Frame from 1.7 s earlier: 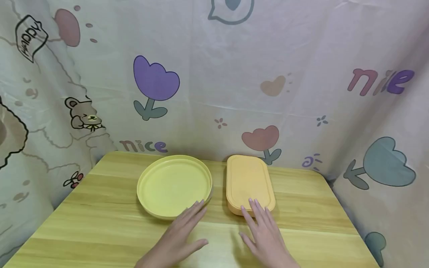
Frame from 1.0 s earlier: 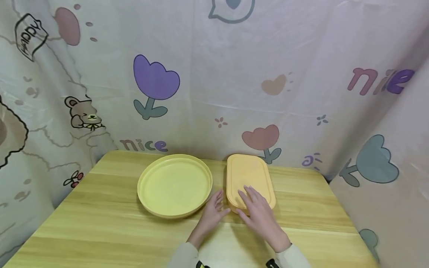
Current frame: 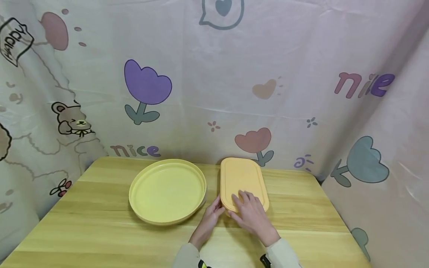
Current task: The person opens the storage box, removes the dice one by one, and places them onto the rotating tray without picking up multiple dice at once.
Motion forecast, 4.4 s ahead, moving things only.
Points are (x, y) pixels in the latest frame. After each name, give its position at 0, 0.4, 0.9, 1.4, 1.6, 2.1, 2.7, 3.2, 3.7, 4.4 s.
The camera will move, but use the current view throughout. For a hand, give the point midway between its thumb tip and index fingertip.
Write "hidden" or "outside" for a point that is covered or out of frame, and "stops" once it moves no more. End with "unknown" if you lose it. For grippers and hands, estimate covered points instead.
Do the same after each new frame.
orange plastic box lid: (243, 185) (245, 183) (247, 182) (252, 170) (258, 168) (284, 176) (290, 193) (287, 201) stops
left hand: (219, 201) (218, 199) (219, 199) (218, 200) (219, 201) (218, 201) (219, 201) (219, 201) (218, 200) (173, 222)
right hand: (227, 206) (233, 202) (244, 199) (257, 191) (265, 189) (295, 193) (302, 206) (306, 222) (310, 218) (270, 206)

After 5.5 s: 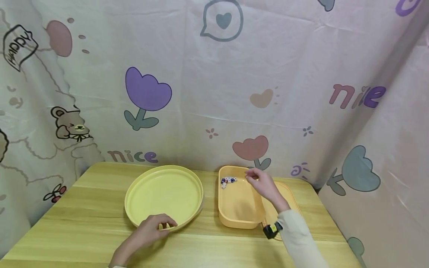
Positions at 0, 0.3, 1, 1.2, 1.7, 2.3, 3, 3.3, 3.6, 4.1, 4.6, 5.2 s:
white die: (224, 186) (224, 186) (224, 186) (224, 186) (226, 184) (225, 179) (204, 184) (190, 195) (183, 201) (183, 201) (181, 213) (181, 213)
right hand: (242, 176) (230, 170) (223, 187) (221, 189) (220, 191) (222, 183) (198, 188) (184, 198) (177, 205) (177, 204) (179, 199) (201, 168)

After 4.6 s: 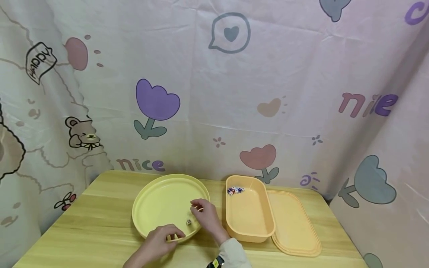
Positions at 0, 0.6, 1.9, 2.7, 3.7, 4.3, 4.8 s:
white die: hidden hidden hidden (242, 190) (235, 180) (211, 196) (190, 210)
right hand: (186, 207) (208, 177) (240, 191) (239, 194) (230, 182) (207, 200) (184, 214)

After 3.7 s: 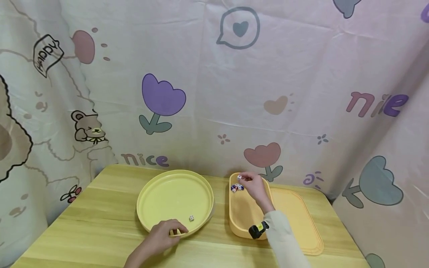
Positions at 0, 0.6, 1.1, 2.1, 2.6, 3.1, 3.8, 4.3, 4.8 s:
white die: (239, 177) (216, 193) (194, 206) (200, 210) stops
right hand: (234, 180) (211, 197) (189, 210) (193, 206) (202, 184) (235, 169) (241, 188) stops

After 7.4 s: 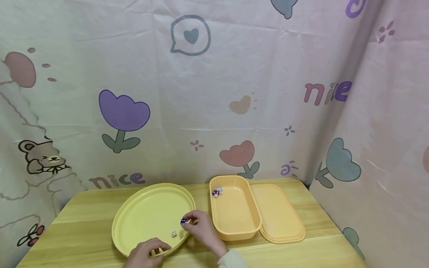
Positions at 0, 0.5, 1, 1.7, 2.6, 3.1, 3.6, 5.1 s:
blue die: (183, 221) (173, 240) stops
white die: hidden hidden hidden hidden (220, 192) (220, 193) (222, 192) (209, 199)
right hand: (177, 225) (178, 222) (181, 212) (214, 174) (218, 194) (217, 198) (218, 198) (203, 203)

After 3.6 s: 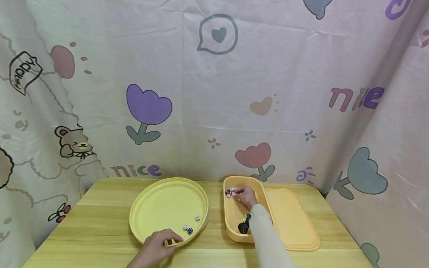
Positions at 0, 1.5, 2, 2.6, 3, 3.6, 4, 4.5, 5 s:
white die: (235, 191) (223, 197) (202, 216) (196, 220) (197, 215) stops
right hand: (231, 197) (217, 200) (197, 219) (190, 224) (195, 215) (206, 198) (223, 179) (231, 184) (230, 188)

